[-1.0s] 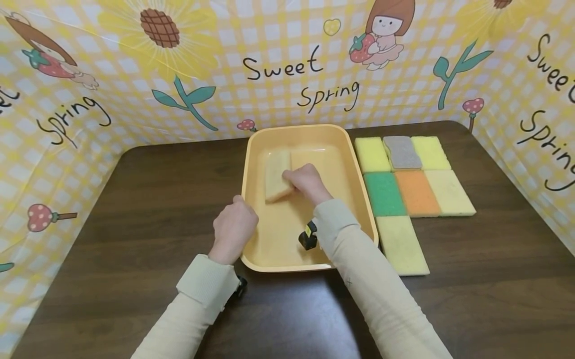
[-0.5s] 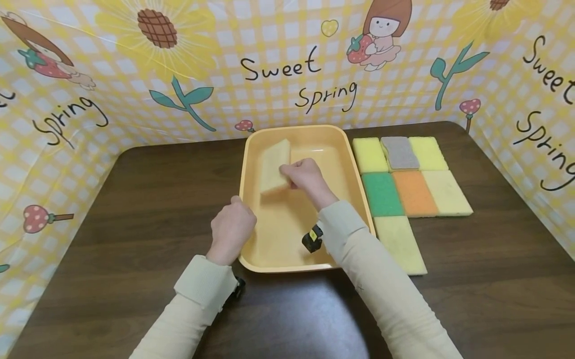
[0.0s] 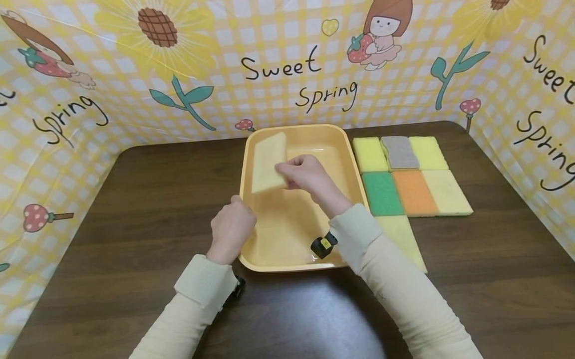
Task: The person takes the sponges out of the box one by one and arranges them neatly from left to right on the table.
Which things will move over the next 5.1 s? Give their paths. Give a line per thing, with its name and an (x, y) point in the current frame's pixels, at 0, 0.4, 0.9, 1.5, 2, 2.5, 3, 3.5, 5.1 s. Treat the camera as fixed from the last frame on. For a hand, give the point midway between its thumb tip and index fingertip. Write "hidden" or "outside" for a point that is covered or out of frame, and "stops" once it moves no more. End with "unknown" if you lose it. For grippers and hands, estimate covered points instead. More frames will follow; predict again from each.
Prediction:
pale yellow sponge: (270, 164) (275, 166) (299, 175) (329, 184) (362, 188) (397, 186) (414, 197) (438, 207) (450, 245)
right hand: (270, 171) (278, 174) (304, 183) (335, 193) (366, 193) (400, 194) (418, 202) (444, 211) (457, 247)

